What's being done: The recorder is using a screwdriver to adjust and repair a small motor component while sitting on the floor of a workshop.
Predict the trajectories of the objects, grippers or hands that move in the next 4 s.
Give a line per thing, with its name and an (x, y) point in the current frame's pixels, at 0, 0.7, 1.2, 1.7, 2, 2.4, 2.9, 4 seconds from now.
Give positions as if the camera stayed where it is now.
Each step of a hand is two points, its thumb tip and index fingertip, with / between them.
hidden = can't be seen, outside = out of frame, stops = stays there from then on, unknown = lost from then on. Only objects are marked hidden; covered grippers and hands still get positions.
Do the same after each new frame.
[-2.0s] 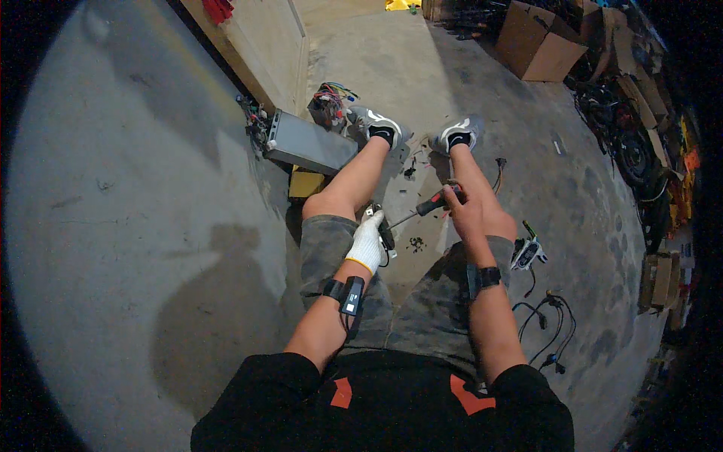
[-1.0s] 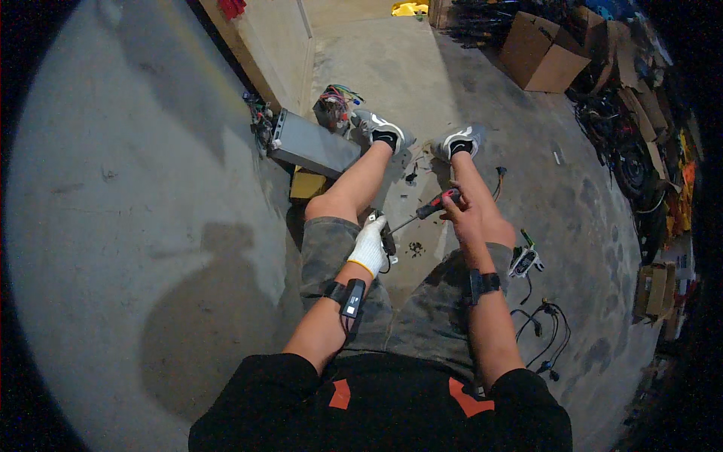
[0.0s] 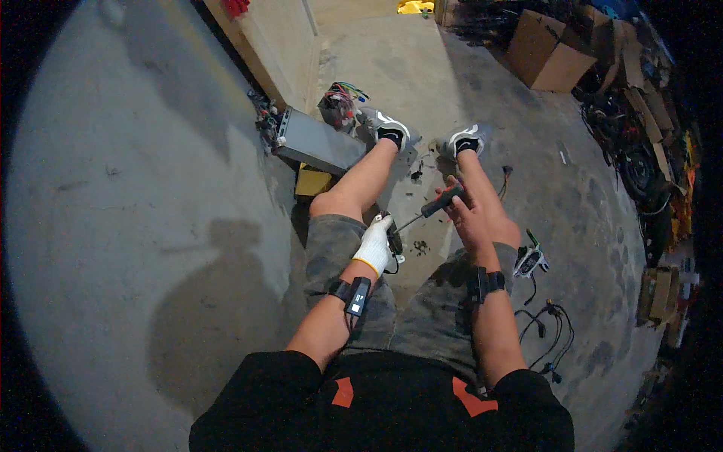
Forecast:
red and black screwdriver: (432, 208) (428, 207) (434, 210) (428, 209) (426, 210) (457, 207) (427, 204) hidden
right hand: (454, 194)/(457, 174) (444, 194)/(448, 176) (451, 203)/(454, 179) (438, 202)/(445, 181) (434, 199)/(444, 183) (480, 194)/(486, 191) (415, 205)/(422, 201) (412, 240)/(413, 238)

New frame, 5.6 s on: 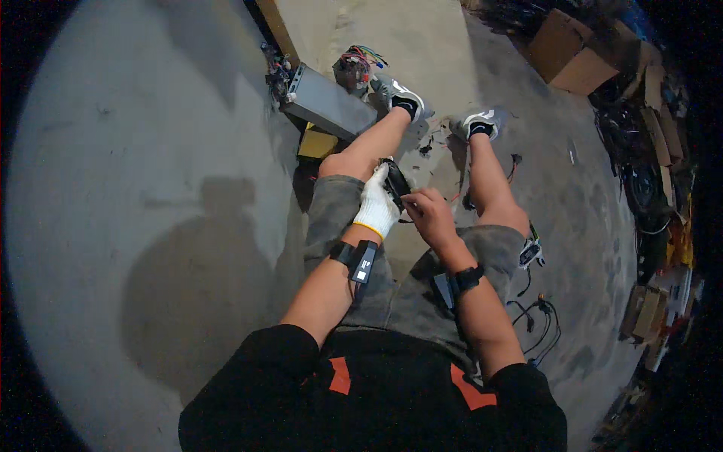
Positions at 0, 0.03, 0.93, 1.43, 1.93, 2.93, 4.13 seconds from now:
left hand: (380, 164)/(389, 161) (380, 163)/(389, 161) (375, 166)/(390, 164) (377, 165)/(390, 162) (383, 170)/(392, 173) (389, 169)/(396, 173) (392, 166)/(407, 170)
right hand: (408, 208)/(406, 200) (408, 208)/(406, 200) (408, 212)/(402, 196) (414, 202)/(415, 186) (479, 178)/(504, 167) (490, 175)/(501, 168) (504, 176)/(515, 173)

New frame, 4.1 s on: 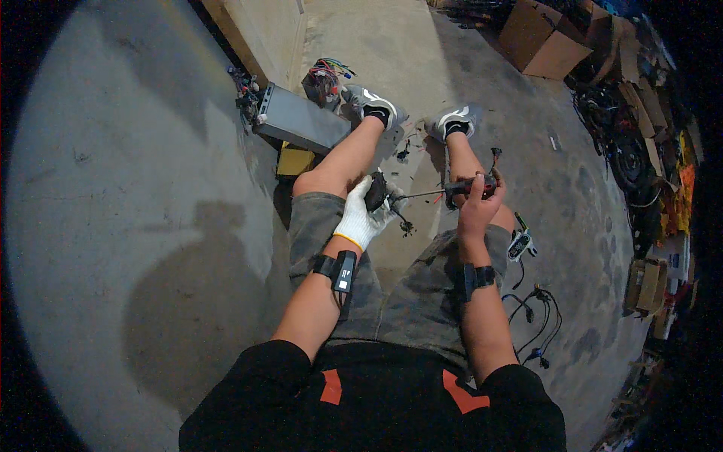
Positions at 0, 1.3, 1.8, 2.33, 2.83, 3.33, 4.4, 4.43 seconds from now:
red and black screwdriver: (452, 190) (465, 196) (415, 202) (415, 202) hidden hidden hidden hidden
small black motor component with wire: (377, 193) (378, 191) (377, 187) (380, 188) (379, 187) (365, 185) (374, 185) (373, 185)
left hand: (367, 178)/(382, 179) (368, 177)/(384, 179) (367, 171)/(385, 176) (370, 172)/(388, 175) (370, 172)/(386, 173) (353, 170)/(369, 166) (362, 169)/(376, 171) (361, 168)/(375, 171)
right hand: (480, 175)/(492, 169) (478, 177)/(486, 173) (398, 201)/(406, 202) (402, 199)/(405, 195) stops

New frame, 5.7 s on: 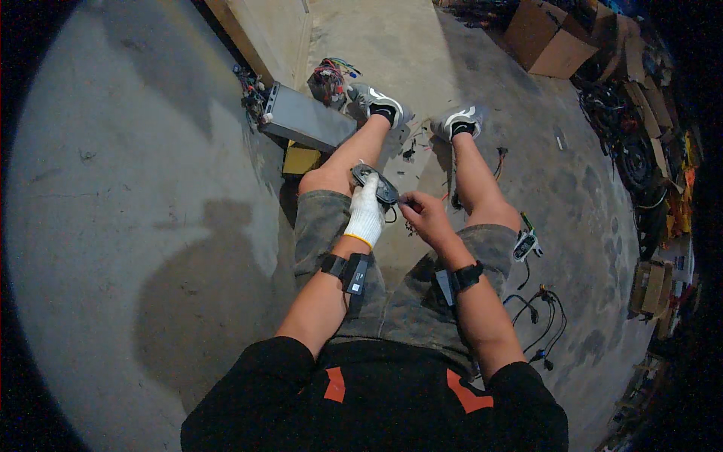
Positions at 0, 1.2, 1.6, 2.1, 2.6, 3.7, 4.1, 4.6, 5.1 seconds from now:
left hand: (369, 173)/(374, 174) (378, 172)/(361, 169) (377, 174)/(369, 173) (370, 174)/(361, 171) (376, 175)/(366, 178) (377, 174)/(358, 174) (381, 180)/(376, 179) (395, 180)/(381, 166) (391, 190)/(389, 179)
right hand: (401, 207)/(400, 200) (402, 205)/(404, 199) (397, 203)/(405, 203) (394, 206)/(400, 205) (396, 208)/(400, 205) (395, 207)/(402, 205) (396, 208)/(402, 207) (398, 207)/(402, 204) (499, 175)/(490, 179)

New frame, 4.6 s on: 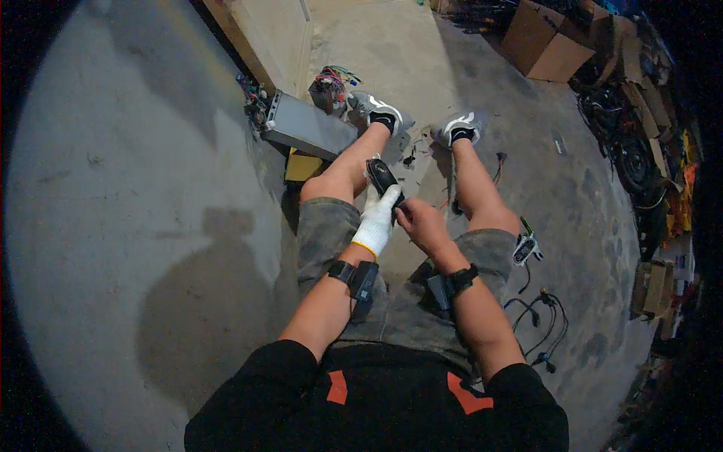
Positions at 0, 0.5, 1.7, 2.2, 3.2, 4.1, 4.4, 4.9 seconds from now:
red and black screwdriver: hidden (454, 207) (442, 208) (441, 210) (423, 201) stops
small black motor component with wire: (384, 182) (385, 193) (389, 203) (389, 206) (385, 217) stops
left hand: (396, 186)/(383, 172) (393, 196)/(390, 185) (397, 204)/(394, 199) (397, 206)/(393, 202) (396, 215)/(393, 213) (393, 217)/(393, 217) stops
right hand: (398, 212)/(403, 210) (498, 179)/(489, 184) (482, 178)/(476, 183) (479, 180)/(471, 188) (428, 189)/(437, 166) (438, 183)/(444, 167) (436, 187)/(442, 169) (434, 184)/(439, 165)

